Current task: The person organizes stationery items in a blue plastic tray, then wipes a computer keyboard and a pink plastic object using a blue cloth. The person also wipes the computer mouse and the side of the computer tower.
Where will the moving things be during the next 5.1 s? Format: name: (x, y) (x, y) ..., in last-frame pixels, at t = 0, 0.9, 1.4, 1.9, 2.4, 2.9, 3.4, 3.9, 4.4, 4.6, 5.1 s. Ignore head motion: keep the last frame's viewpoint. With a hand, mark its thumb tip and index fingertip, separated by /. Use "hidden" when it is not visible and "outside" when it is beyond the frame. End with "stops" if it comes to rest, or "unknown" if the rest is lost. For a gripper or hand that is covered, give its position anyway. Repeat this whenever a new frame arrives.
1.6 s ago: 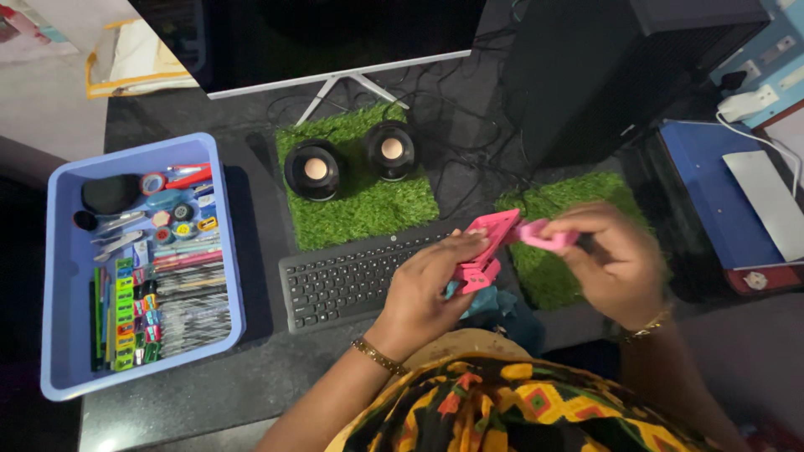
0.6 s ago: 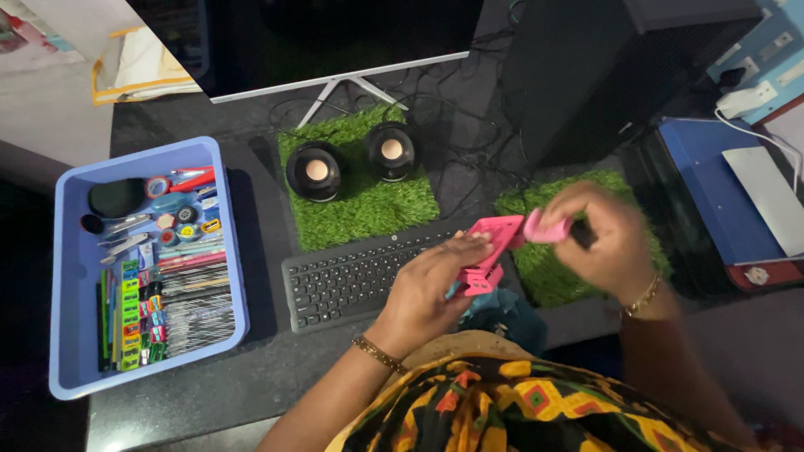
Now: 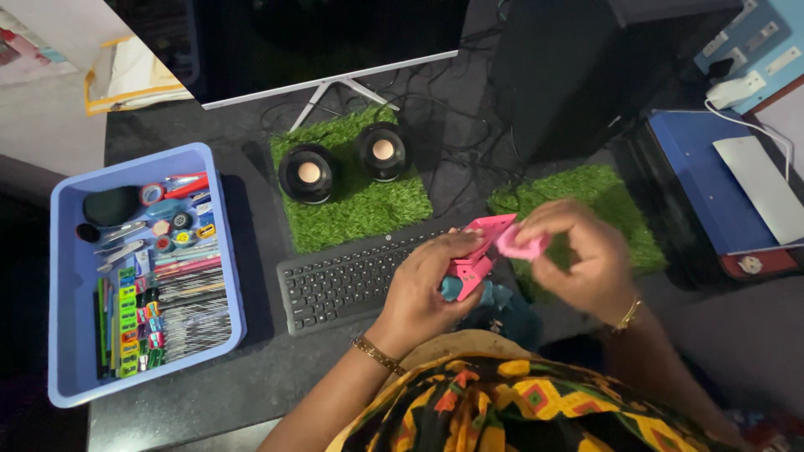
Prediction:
large pink plastic holder: (477, 251) (456, 242) (465, 251) (455, 230) (460, 232) (464, 234) (468, 234) (428, 228) (431, 232) (432, 235) (440, 236)
small light pink plastic clip: (520, 244) (527, 264) (524, 233) (510, 236) (501, 226) (483, 241) (460, 263) (539, 222) (534, 248) (542, 254) (542, 254)
teal blue cloth: (498, 310) (498, 310) (498, 310) (498, 310) (498, 310) (498, 310) (498, 310) (498, 310) (498, 310) (477, 288) (526, 221)
left hand: (479, 287)/(475, 246) (458, 268)/(437, 228) (467, 279)/(441, 232) (463, 263)/(426, 215) (439, 246)/(436, 218) (443, 265)/(454, 221) (424, 254)/(452, 220) (395, 238)/(410, 214) (390, 237)/(410, 229) (389, 237)/(415, 232) (399, 237)/(428, 220)
right hand: (532, 252)/(528, 235) (533, 265)/(528, 241) (524, 246)/(526, 214) (512, 249)/(515, 216) (506, 238)/(513, 212) (493, 251)/(483, 227) (481, 280)/(471, 267) (544, 240)/(542, 226) (516, 283)/(518, 267) (485, 318)/(485, 300) (544, 255)/(536, 256)

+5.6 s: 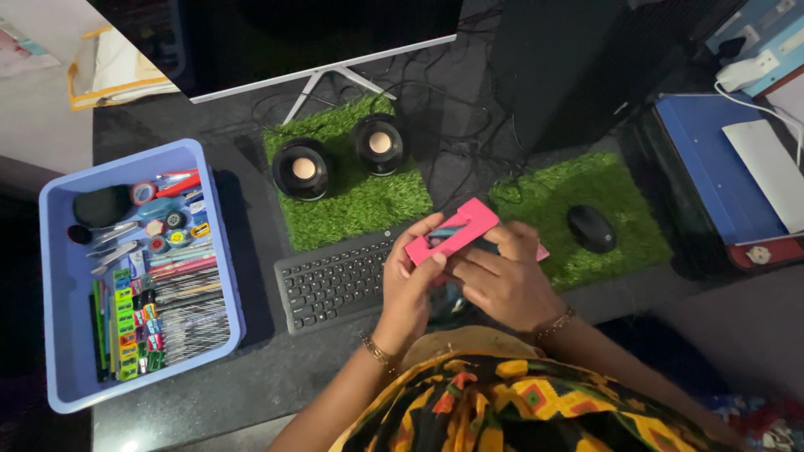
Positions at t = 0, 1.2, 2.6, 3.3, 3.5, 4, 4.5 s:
large pink plastic holder: (451, 232) (451, 244) (451, 266) (449, 244) (448, 242) (454, 229) (446, 234)
teal blue cloth: (452, 296) (506, 271) (524, 267) (504, 263) (496, 263) (455, 295) (449, 294)
left hand: (440, 256)/(437, 219) (440, 259)/(433, 225) (414, 245)/(445, 255) (441, 260)/(442, 232) (440, 257)/(440, 232) (425, 246)/(436, 231) (427, 254)/(432, 235)
right hand: (461, 282)/(449, 259) (486, 280)/(478, 252) (487, 284)/(487, 259) (508, 245)/(506, 223) (500, 249)/(499, 226) (454, 301)/(451, 271) (455, 301)/(449, 269)

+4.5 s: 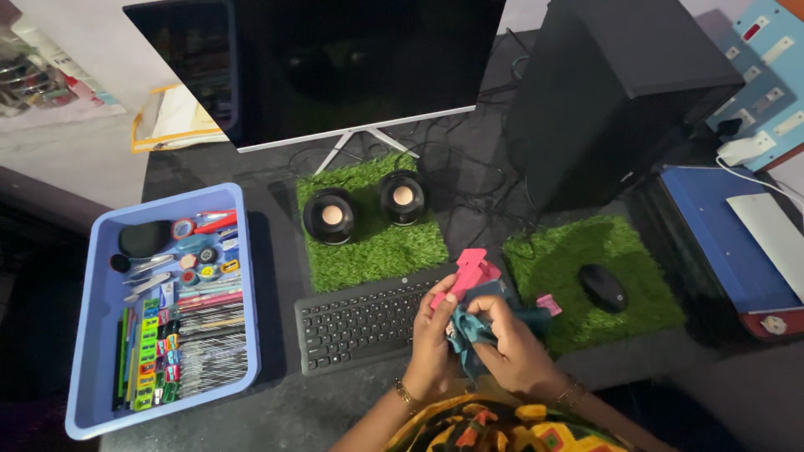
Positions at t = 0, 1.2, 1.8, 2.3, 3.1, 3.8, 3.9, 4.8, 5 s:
large pink plastic holder: (469, 277) (474, 283) (472, 284) (466, 288) (478, 297) (448, 297) (446, 299) (428, 345) (435, 334)
teal blue cloth: (477, 326) (486, 331) (491, 333) (517, 309) (521, 305) (519, 329) (528, 322) (458, 318) (447, 329)
left hand: (450, 295)/(455, 278) (459, 300)/(462, 282) (460, 300)/(459, 282) (451, 300)/(452, 282) (480, 326)/(450, 287) (457, 339)/(414, 282) (457, 343)/(406, 281) (451, 373)/(400, 296) (448, 380)/(401, 293)
right hand: (475, 343)/(471, 312) (485, 347)/(480, 315) (487, 350)/(477, 320) (526, 322)/(520, 296) (505, 350)/(481, 299) (511, 342)/(508, 321) (523, 330)/(522, 309) (446, 352)/(440, 334) (450, 368)/(442, 355)

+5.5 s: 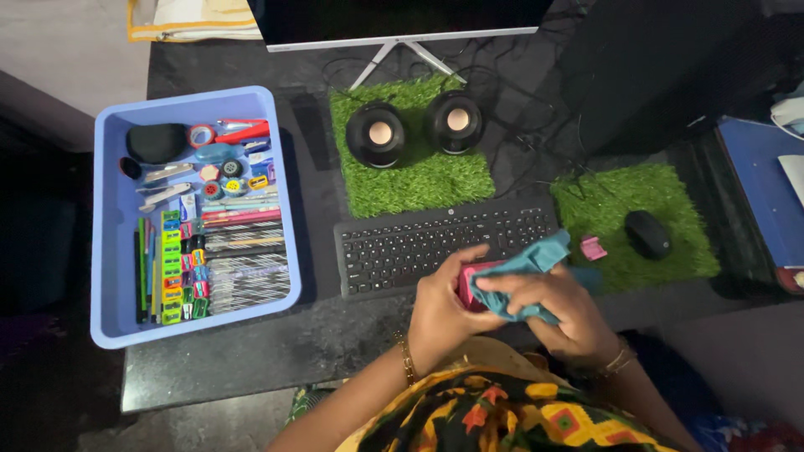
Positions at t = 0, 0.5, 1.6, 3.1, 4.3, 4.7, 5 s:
large pink plastic holder: (477, 284) (469, 256) (441, 263) (449, 258) (485, 260) (505, 254) (529, 260)
teal blue cloth: (521, 274) (488, 282) (475, 254) (493, 256) (525, 300) (690, 281) (690, 281)
left hand: (507, 314)/(484, 245) (438, 257)/(450, 256) (415, 242)/(444, 254) (463, 293)/(440, 244) (484, 289)/(457, 239) (500, 282)/(473, 237) (525, 281)/(501, 237)
right hand: (524, 313)/(519, 312) (491, 318)/(482, 307) (466, 290)/(456, 268) (482, 291)/(456, 264) (524, 297)/(525, 271) (541, 278)/(537, 256) (543, 283)/(533, 264)

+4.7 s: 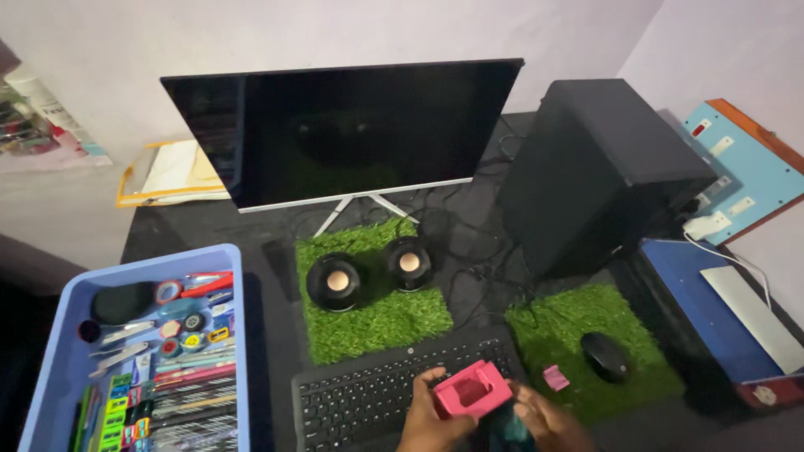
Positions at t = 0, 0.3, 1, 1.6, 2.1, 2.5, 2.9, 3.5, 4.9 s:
large pink plastic holder: (472, 390) (502, 390) (574, 359) (651, 316) (658, 307) (657, 293) (683, 283) stops
small light pink plastic clip: (555, 378) (555, 378) (555, 378) (555, 378) (555, 378) (555, 378) (555, 378) (568, 367) (593, 308)
left hand: (474, 420)/(443, 369) (499, 417)/(471, 367) (555, 408)/(525, 356) (593, 440)/(587, 418) (570, 423)/(562, 410) (574, 425)/(558, 433) (580, 421)/(567, 425) (574, 418)/(566, 419) (560, 421)/(557, 419)
right hand: (519, 408)/(512, 381) (524, 410)/(511, 387) (592, 372)/(578, 361) (670, 332)/(653, 323) (679, 305)/(658, 304) (674, 298)/(664, 301) (597, 364)/(592, 345) (582, 377)/(575, 353) (602, 312)/(601, 295)

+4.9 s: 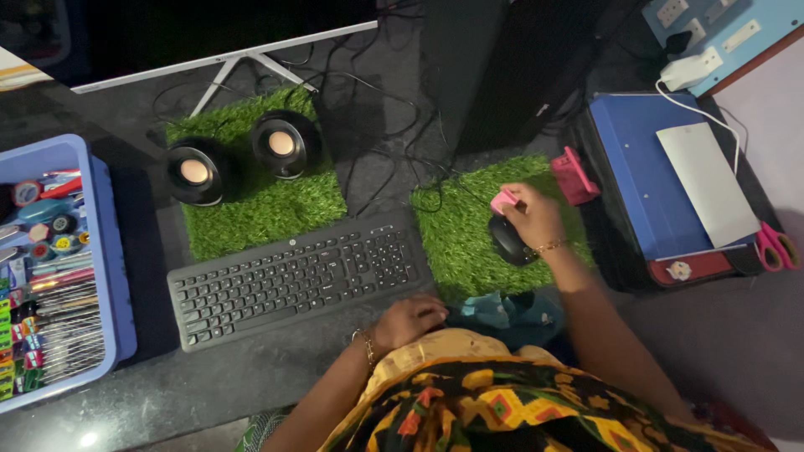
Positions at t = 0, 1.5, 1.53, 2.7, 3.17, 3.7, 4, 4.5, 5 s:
small light pink plastic clip: (504, 201) (519, 217) (519, 216) (539, 203) (528, 214) (532, 211) (533, 210) (536, 211) (542, 223)
left hand: (440, 317)/(442, 314) outside/(535, 393) (471, 446)/(527, 379) (578, 320)/(584, 245) (548, 317)/(543, 257) (481, 303)/(470, 250) (479, 302)/(472, 254) (474, 299)/(470, 249) (472, 297)/(470, 244)
right hand: (503, 207)/(506, 187) (513, 221)/(520, 203) (513, 221)/(520, 203) (539, 207)/(545, 185) (525, 220)/(533, 199) (529, 218)/(537, 200) (527, 219)/(535, 200) (530, 219)/(538, 200) (537, 232)/(545, 212)

